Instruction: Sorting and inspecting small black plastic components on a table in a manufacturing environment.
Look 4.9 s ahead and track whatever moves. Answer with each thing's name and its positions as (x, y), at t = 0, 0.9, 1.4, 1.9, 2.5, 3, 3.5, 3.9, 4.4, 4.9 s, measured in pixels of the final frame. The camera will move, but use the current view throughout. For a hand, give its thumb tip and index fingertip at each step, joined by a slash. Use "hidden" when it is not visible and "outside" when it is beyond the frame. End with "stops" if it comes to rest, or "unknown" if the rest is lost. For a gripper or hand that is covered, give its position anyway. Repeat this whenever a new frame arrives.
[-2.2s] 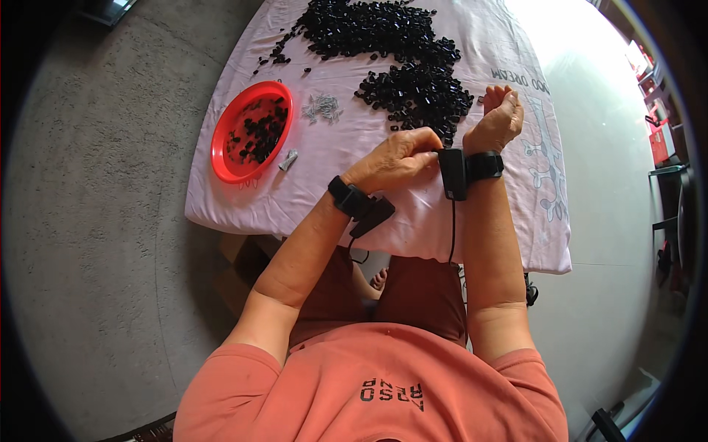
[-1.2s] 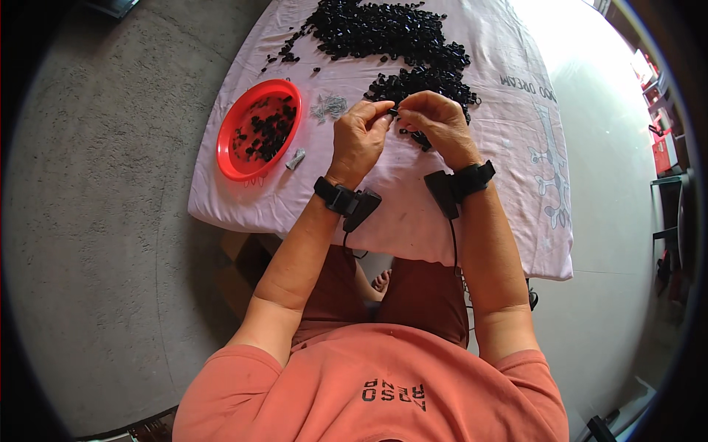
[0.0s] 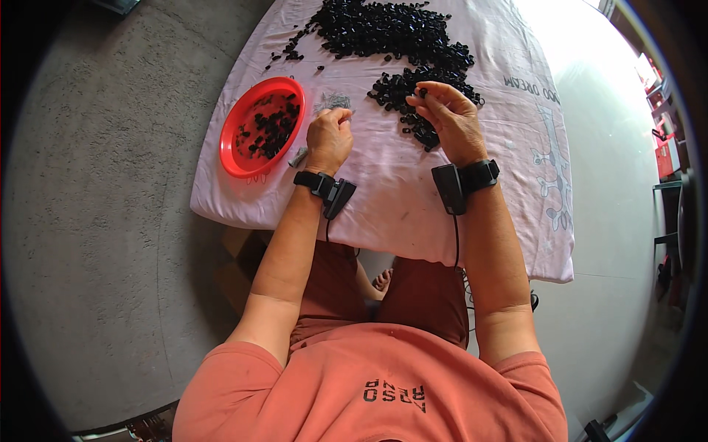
small black plastic piece: (423, 93) (423, 93) (418, 98) (405, 107) hidden hidden hidden hidden hidden (395, 122)
left hand: (344, 122)/(349, 115) (357, 120)/(357, 119) (383, 119)/(382, 119) (398, 135)/(400, 134) (378, 130)/(383, 134) (390, 132)/(395, 136) (378, 125)/(383, 129) (384, 126)/(389, 129) (383, 127)/(389, 132) (377, 116)/(383, 118)
right hand: (428, 94)/(419, 83) (430, 96)/(423, 84) (422, 98)/(417, 90) (413, 105)/(403, 96) (402, 124)/(399, 121) (402, 134)/(397, 130) (402, 129)/(399, 127) (403, 137)/(398, 131) (401, 139)/(395, 131) (401, 128)/(398, 119)

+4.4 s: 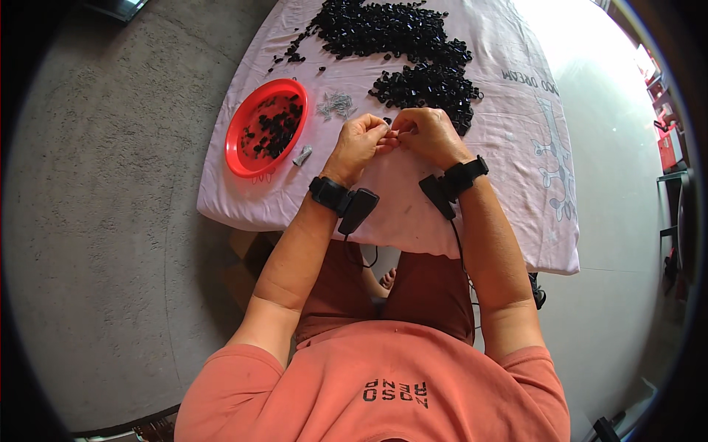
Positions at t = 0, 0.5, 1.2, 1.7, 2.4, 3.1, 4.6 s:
small black plastic piece: hidden (396, 119) (397, 104) (398, 106) (397, 107) hidden (400, 97)
left hand: (384, 124)/(391, 129) (378, 114)/(385, 116) (388, 99)/(389, 101) (390, 101)/(392, 102) (388, 101)/(388, 100) (396, 100)/(400, 99) (393, 97)/(397, 92)
right hand: (402, 136)/(397, 128) (403, 125)/(399, 116) (407, 106)/(401, 96) (408, 109)/(400, 97) (405, 111)/(398, 97) (408, 105)/(401, 94) (407, 104)/(400, 87)

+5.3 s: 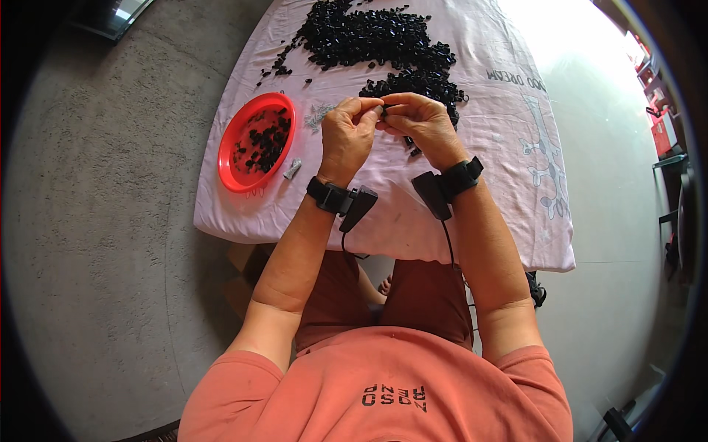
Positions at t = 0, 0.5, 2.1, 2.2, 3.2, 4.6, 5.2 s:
small black plastic piece: (384, 110) (384, 114) (377, 115) (377, 116) (269, 131) hidden hidden
left hand: (376, 110)/(381, 104) (379, 112)/(382, 107) (379, 124)/(383, 107) (379, 123)/(383, 107) (272, 134)/(266, 122) (368, 121)/(373, 118) (379, 129)/(383, 126)
right hand: (389, 116)/(382, 99) (386, 123)/(381, 102) (382, 124)/(375, 108) (382, 123)/(375, 109) (420, 92)/(413, 81) (419, 90)/(411, 81) (412, 95)/(404, 85)

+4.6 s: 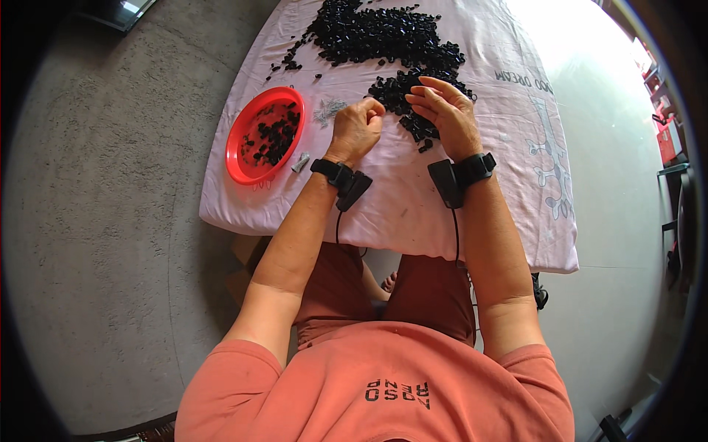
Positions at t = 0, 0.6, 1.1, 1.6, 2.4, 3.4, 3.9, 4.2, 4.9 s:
left hand: (376, 117)/(381, 115) (386, 125)/(391, 122) (376, 133)/(379, 128) (385, 134)/(386, 126) (393, 114)/(394, 111) (380, 131)/(381, 129) (381, 120)/(380, 118) (389, 111)/(390, 109) (380, 106)/(385, 100)
right hand: (427, 88)/(419, 79) (420, 92)/(413, 82) (416, 97)/(408, 88) (423, 92)/(416, 85) unknown

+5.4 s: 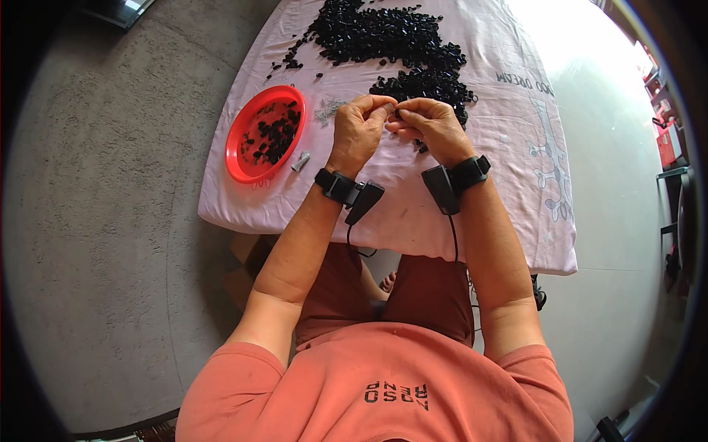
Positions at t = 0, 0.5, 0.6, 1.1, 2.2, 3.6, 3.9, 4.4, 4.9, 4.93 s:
small black plastic piece: (395, 114) (393, 115) (393, 115) hidden (406, 104) (391, 112) stops
left hand: (390, 107)/(394, 104) (390, 107)/(392, 103) (390, 106)/(392, 102) (394, 106)/(397, 101) (395, 132)/(398, 127) (386, 108)/(392, 103) stops

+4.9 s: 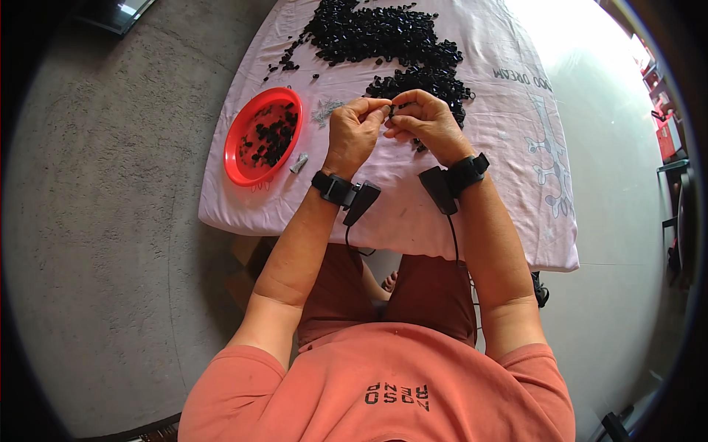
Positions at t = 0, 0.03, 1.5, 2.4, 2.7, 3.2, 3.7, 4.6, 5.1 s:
small black plastic piece: (392, 112) (391, 111) (391, 111) (389, 112) (389, 112) (386, 109) (350, 105) hidden hidden
left hand: (386, 109)/(389, 104) (386, 109)/(389, 104) (391, 121)/(393, 103) (386, 120)/(392, 102) (387, 119)/(392, 103) (385, 117)/(389, 101) (355, 111)/(349, 100) (317, 120)/(317, 111) (418, 154)/(431, 149)
right hand: (395, 116)/(391, 103) (395, 116)/(391, 103) (397, 113)/(388, 96) (395, 117)/(387, 102) (395, 117)/(387, 104) (395, 120)/(387, 99) (417, 94)/(408, 85) (418, 95)/(407, 89) (448, 82)/(436, 76)

